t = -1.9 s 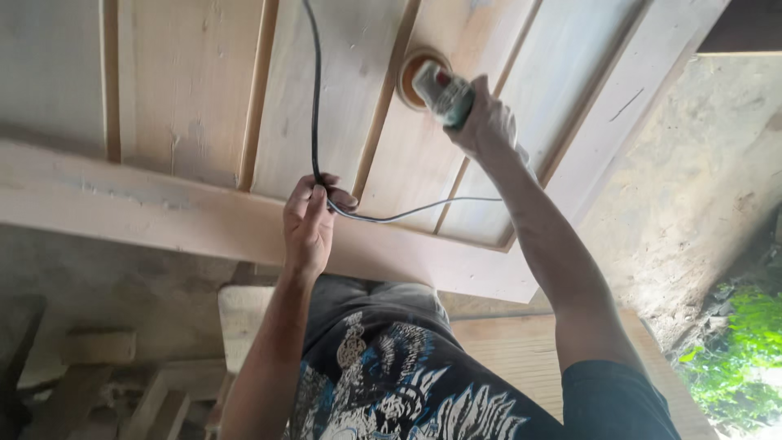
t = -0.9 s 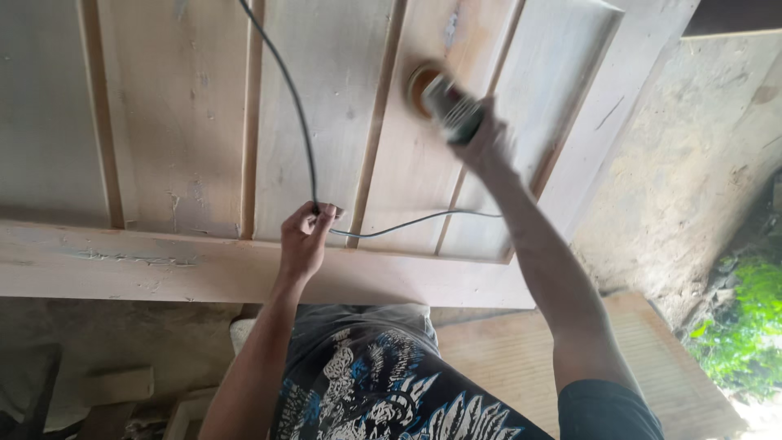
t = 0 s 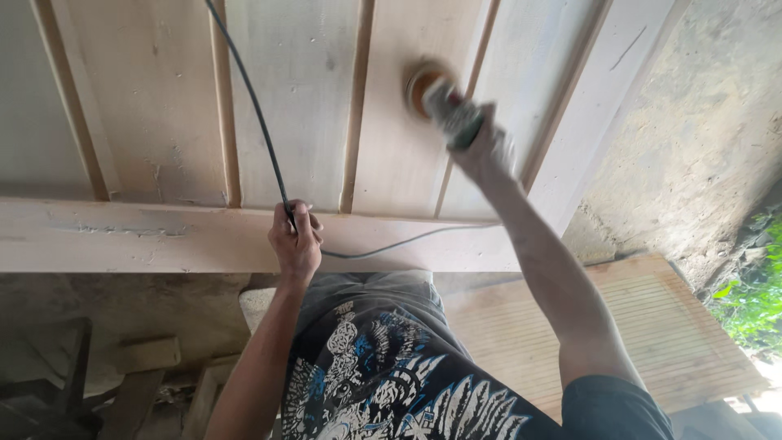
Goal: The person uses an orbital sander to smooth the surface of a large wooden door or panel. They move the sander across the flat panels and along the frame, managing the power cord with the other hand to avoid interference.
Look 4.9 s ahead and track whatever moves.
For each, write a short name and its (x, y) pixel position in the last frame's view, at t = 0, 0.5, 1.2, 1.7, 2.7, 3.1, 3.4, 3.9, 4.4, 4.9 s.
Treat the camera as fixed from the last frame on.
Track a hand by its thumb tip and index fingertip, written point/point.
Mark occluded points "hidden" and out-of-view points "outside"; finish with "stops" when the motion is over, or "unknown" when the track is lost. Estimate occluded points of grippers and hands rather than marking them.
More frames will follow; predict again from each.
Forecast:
green and gray sander with orange disc: (448, 109) (436, 84) (437, 152) (420, 194) (457, 47) (437, 108) (460, 16) (483, 52) (389, 166) (419, 44)
black power cord: (285, 200) (298, 217) (322, 212) (335, 210) (345, 190) (361, 184) (364, 180) (347, 186) (321, 191) (324, 187)
left hand: (301, 206)/(307, 210) (316, 222)/(319, 217) (336, 221)/(345, 218) (352, 223)/(356, 219) (359, 198)/(366, 193) (376, 196)/(381, 194) (379, 196)/(384, 194) (356, 201)/(367, 200) (330, 204)/(342, 203) (333, 198)/(345, 200)
right hand: (453, 144)/(476, 112) (444, 115)/(467, 85) (449, 178)/(465, 150) (428, 211)/(442, 186) (464, 75)/(491, 46) (453, 135)/(472, 110) (460, 56)/(499, 4) (479, 83)/(513, 52) (404, 179)/(414, 159) (430, 79)/(454, 34)

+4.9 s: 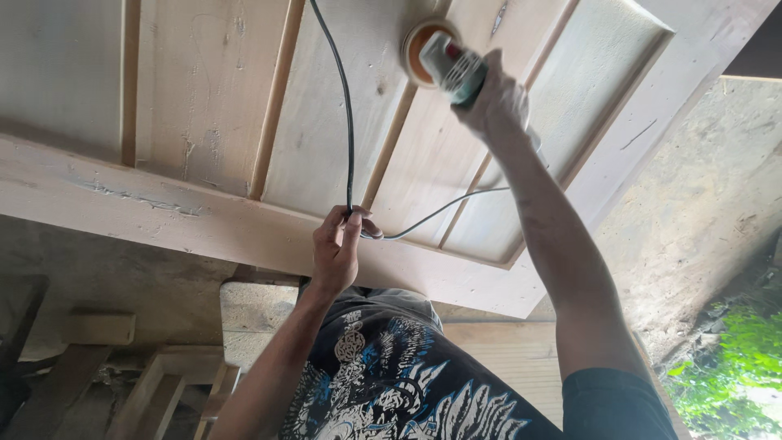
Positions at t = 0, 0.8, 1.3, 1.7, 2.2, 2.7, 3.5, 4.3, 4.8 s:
green and gray sander with orange disc: (451, 67) outside outside outside outside outside outside (463, 111) (481, 45)
black power cord: (349, 202) (354, 185) (353, 182) (354, 179) (360, 179) (368, 179) (367, 182) (373, 185) (369, 190)
left hand: (358, 215)/(369, 217) (363, 207)/(373, 209) (365, 202)/(374, 205) (365, 201)/(374, 203) (371, 201)/(380, 204) (378, 205)/(387, 207) stops
right hand: (457, 102)/(487, 63) outside (505, 11)/outside outside (506, 14)/outside (544, 47)/(590, 23) (539, 32)/outside (471, 146)/(490, 113) (490, 83)/(521, 46)

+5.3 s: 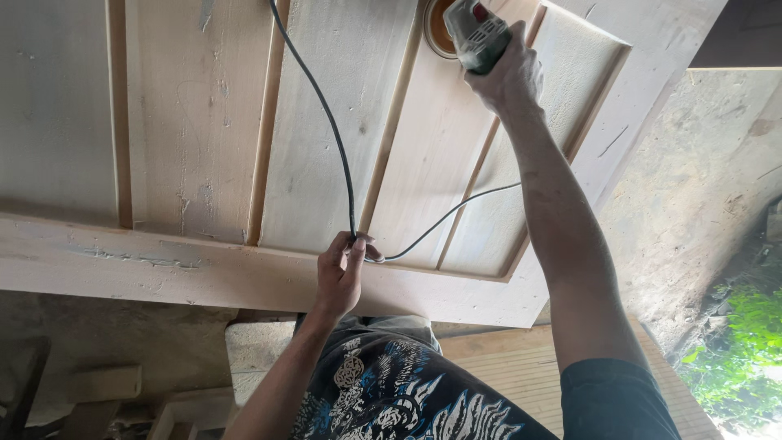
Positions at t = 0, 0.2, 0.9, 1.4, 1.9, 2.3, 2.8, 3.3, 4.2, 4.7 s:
green and gray sander with orange disc: (473, 33) (486, 22) (477, 22) (493, 24) outside (494, 13) (500, 108) (467, 88) (494, 130) (500, 106)
black power cord: (352, 222) (354, 222) (347, 220) (345, 223) (339, 222) (338, 225) (352, 232) (377, 224) (367, 230) (360, 229)
left hand: (362, 241)/(372, 243) (362, 240)/(372, 242) (357, 242)/(365, 242) (356, 239)/(365, 241) (348, 240)/(359, 239) (350, 242)/(359, 240) (365, 245)/(373, 245) (387, 243)/(394, 244) (374, 243)/(383, 244) (369, 245)/(381, 242)
right hand: (472, 72)/(506, 39) (474, 57)/(515, 24) (468, 67)/(507, 31) (482, 58)/(519, 30) (454, 39)/(487, 5) (484, 55)/(521, 23) (490, 139)/(524, 109) (469, 119)/(506, 80) (490, 159)/(517, 136) (545, 105)/(510, 103)

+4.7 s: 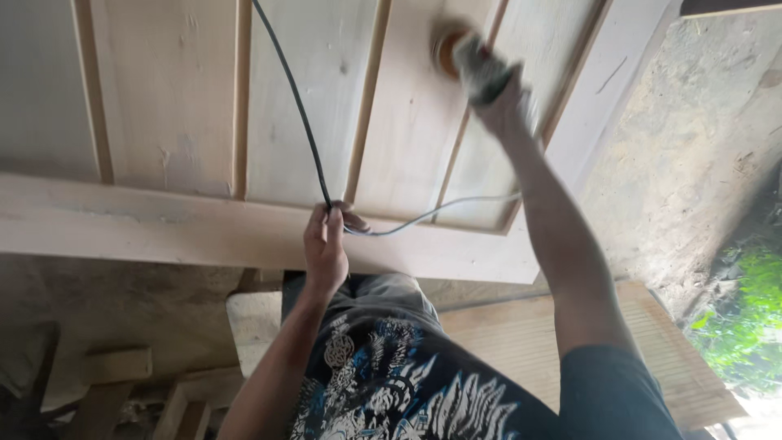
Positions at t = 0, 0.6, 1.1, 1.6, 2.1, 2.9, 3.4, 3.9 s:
green and gray sander with orange disc: (478, 67) (433, 119) (340, 169) (259, 150) (289, 156) (339, 164) (351, 165) (300, 152)
black power cord: (326, 197) (342, 202) (276, 223) (272, 230) (276, 226) (292, 230) (289, 227) (272, 232)
left hand: (336, 213)/(350, 210) (350, 223)/(364, 220) (280, 244)/(295, 234) (272, 251)/(288, 241) (274, 245)/(293, 235) (294, 244)/(307, 236) (293, 241)/(308, 235) (274, 246)/(288, 238)
right hand: (524, 65)/(488, 64) (437, 153)/(460, 122) (352, 191)/(349, 151) (269, 175)/(271, 139) (306, 185)/(307, 151) (348, 189)/(355, 150) (361, 193)/(371, 156) (318, 182)/(325, 146)

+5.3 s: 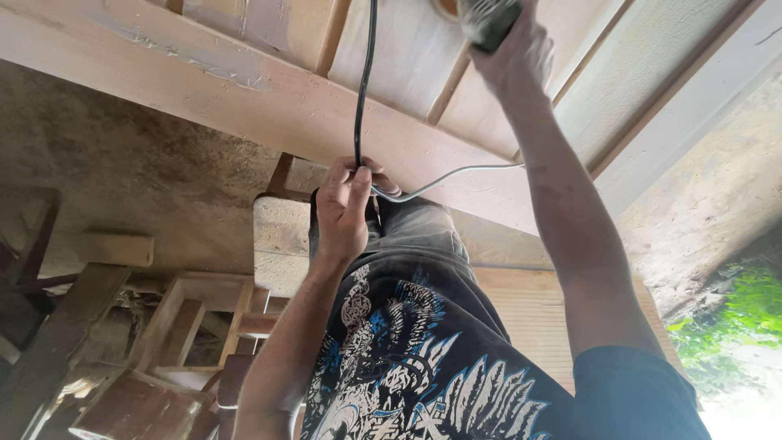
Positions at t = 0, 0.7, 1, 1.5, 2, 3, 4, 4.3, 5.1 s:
green and gray sander with orange disc: (485, 17) outside outside (432, 7) outside outside (436, 56) (497, 0) (421, 104)
black power cord: (358, 152) (339, 143) (331, 143) (325, 139) (324, 133) (333, 131) (339, 129) (360, 133) (371, 150)
left hand: (363, 170)/(376, 170) (345, 161)/(361, 161) (334, 159)/(352, 159) (331, 158)/(348, 157) (332, 153)/(348, 152) (341, 150)/(358, 149) (348, 148)/(364, 162) (364, 160)/(376, 151) (377, 159)/(391, 168)
right hand: (471, 44)/outside (446, 33)/outside (454, 17)/outside (446, 51)/(470, 4) outside outside (445, 107)/(467, 64) (492, 53)/(537, 13) (441, 112)/(457, 73)

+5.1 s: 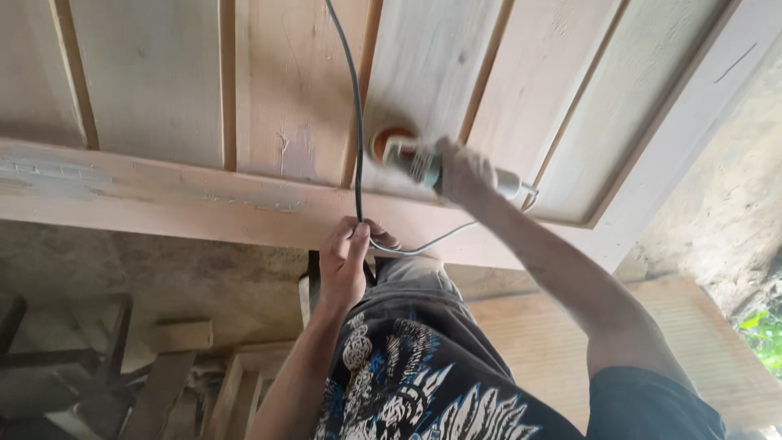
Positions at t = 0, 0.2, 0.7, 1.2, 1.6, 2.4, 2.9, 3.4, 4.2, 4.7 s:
green and gray sander with orange disc: (414, 160) (441, 51) (437, 131) (450, 98) (458, 116) (441, 126) (448, 71) (432, 87) (411, 109) hidden
black power cord: (359, 210) (360, 205) (362, 206) (368, 205) (385, 202) (367, 200) (370, 199) (371, 197) (356, 194) (356, 195)
left hand: (364, 217)/(379, 223) (363, 220)/(377, 209) (367, 219)/(381, 220) (376, 220)/(387, 223) (391, 218)/(400, 225) (372, 215)/(385, 216) (376, 215)/(388, 218) (376, 212)/(388, 215) (359, 211)/(374, 213) (363, 209)/(376, 198)
right hand: (434, 163)/(441, 130) (452, 92)/(479, 51) (452, 156)/(472, 120) (465, 122)/(484, 96) (472, 144)/(492, 114) (448, 148)/(471, 121) (453, 98)/(484, 68) (476, 39)/(508, 4) (439, 136)/(444, 99) outside

